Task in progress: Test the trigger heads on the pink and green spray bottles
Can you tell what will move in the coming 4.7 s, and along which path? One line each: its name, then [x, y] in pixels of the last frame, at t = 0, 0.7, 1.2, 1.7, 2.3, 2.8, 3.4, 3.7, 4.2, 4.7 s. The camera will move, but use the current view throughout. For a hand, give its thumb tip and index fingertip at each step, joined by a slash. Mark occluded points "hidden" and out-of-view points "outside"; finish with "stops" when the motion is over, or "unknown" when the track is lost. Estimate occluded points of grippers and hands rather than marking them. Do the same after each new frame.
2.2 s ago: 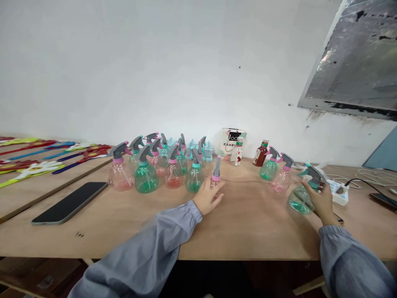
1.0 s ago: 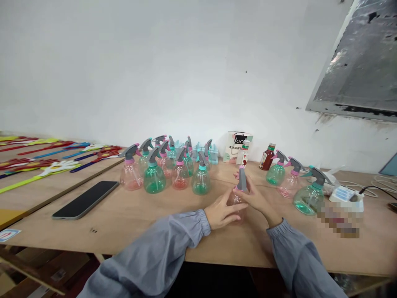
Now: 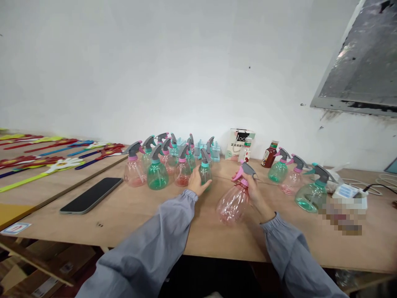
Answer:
pink spray bottle: [238, 197] [239, 197] [261, 201] [349, 226] [340, 216] stops
green spray bottle: [204, 174] [206, 174] [208, 175] [208, 174] [208, 175] [219, 189] [228, 198] [231, 200] [235, 208] [236, 211]
pink spray bottle: hidden hidden hidden hidden hidden [208, 162] [208, 159] [209, 158] [206, 178] [205, 178]
left hand: [210, 180]/[201, 164] [212, 181]/[203, 165] [213, 182]/[204, 166] [214, 183]/[205, 166] [214, 182]/[205, 166] [226, 200]/[218, 176] [212, 167]/[207, 156] [214, 167]/[206, 157] [212, 187]/[204, 171] [212, 186]/[204, 170]

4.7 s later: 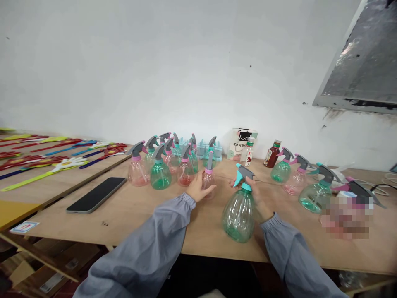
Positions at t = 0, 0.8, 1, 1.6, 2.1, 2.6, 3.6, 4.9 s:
green spray bottle: [240, 211] [239, 204] [238, 202] [261, 187] [261, 184] [264, 169] [262, 166] [262, 166]
pink spray bottle: [208, 178] [208, 179] [208, 179] [208, 178] [208, 178] [208, 178] [231, 193] [228, 200]
green spray bottle: [211, 150] [211, 150] [211, 150] [211, 150] [211, 150] [211, 150] [211, 150] [204, 175]
left hand: [215, 186]/[207, 169] [214, 186]/[207, 169] [215, 186]/[207, 169] [215, 186]/[206, 170] [214, 186]/[207, 169] [214, 186]/[207, 170] [232, 203]/[228, 182] [210, 188]/[213, 176]
right hand: [244, 175]/[233, 178] [249, 171]/[236, 172] [247, 172]/[240, 173] [262, 171]/[262, 168] [256, 191]/[269, 179] [259, 172]/[272, 172] [226, 185]/[232, 169] [236, 170]/[229, 172]

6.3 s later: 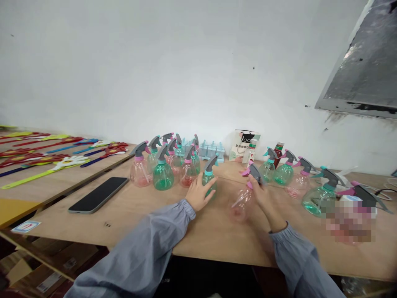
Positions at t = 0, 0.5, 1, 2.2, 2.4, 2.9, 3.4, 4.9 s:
pink spray bottle: [243, 200] [281, 191] [282, 187] [282, 183] stops
green spray bottle: [208, 177] [208, 178] [208, 178] [225, 192] [229, 197] [225, 205] [224, 210] [267, 203]
left hand: [213, 190]/[215, 178] [212, 189]/[215, 178] [213, 189]/[216, 178] [213, 192]/[217, 181] [196, 169]/[188, 154] [193, 174]/[194, 159] [195, 177]/[199, 167] [198, 181]/[202, 169]
right hand: [250, 174]/[248, 174] [285, 171]/[285, 171] [273, 183]/[290, 176] [229, 175]/[232, 167] [236, 172]/[232, 168] [237, 170]/[229, 173] [236, 171]/[229, 176] [280, 176]/[280, 173]

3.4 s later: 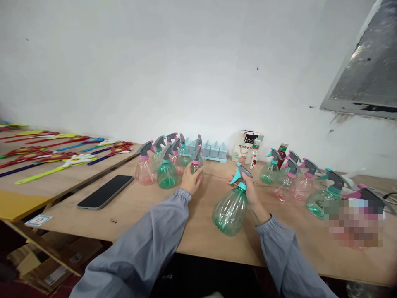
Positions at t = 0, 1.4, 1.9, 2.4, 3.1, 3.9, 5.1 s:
green spray bottle: [231, 209] [272, 204] [288, 200] [310, 196] stops
pink spray bottle: [195, 170] [199, 173] [198, 174] [213, 181] [231, 194] hidden [295, 227]
green spray bottle: [198, 160] [198, 160] [198, 160] [198, 160] [198, 160] [199, 174] [199, 174]
left hand: [198, 177]/[203, 168] [201, 181]/[205, 170] [201, 181]/[205, 170] [216, 191]/[220, 179] [211, 181]/[213, 172] [203, 182]/[206, 170] [203, 187]/[206, 172]
right hand: [240, 171]/[233, 176] [284, 177]/[284, 174] unknown

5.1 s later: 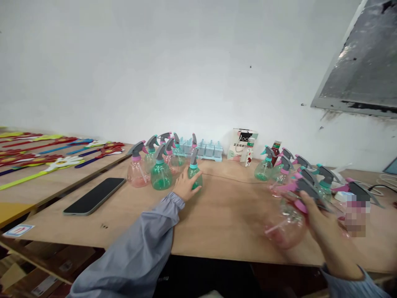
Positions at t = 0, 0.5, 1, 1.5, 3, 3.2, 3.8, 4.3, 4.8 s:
pink spray bottle: [288, 223] [325, 227] [315, 214] stops
green spray bottle: [194, 174] [194, 174] [193, 174] [205, 183] [225, 204] [226, 203] [226, 202] [228, 198] [248, 184]
pink spray bottle: [194, 147] [194, 147] [194, 147] [194, 147] [194, 177] stops
left hand: [199, 186]/[201, 172] [198, 186]/[200, 172] [198, 186]/[200, 172] [208, 194]/[213, 179] [200, 180]/[203, 172] [201, 185]/[202, 173] stops
right hand: [297, 191]/[296, 188] [333, 199]/[333, 202] [315, 187]/[317, 186] unknown

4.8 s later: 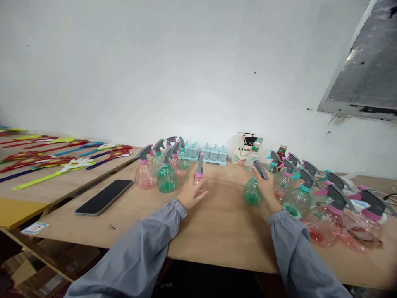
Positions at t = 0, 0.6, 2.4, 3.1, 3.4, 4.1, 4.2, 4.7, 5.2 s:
green spray bottle: [254, 189] [256, 182] [253, 171] stops
pink spray bottle: [198, 183] [199, 183] [228, 206] [227, 205] [228, 201] [235, 197] [237, 196] [265, 189] [263, 181]
green spray bottle: [167, 175] [167, 175] [170, 178] [189, 182] stops
left hand: [206, 190]/[208, 178] [206, 191]/[208, 178] [177, 173]/[169, 167] [195, 185]/[189, 171] stops
right hand: [253, 166]/[254, 171] [250, 185]/[264, 179] [233, 173]/[228, 174] [234, 175]/[230, 175] [237, 173]/[234, 175] [248, 169]/[242, 172] [251, 169]/[246, 172] [268, 168]/[270, 165] [263, 164]/[269, 160]

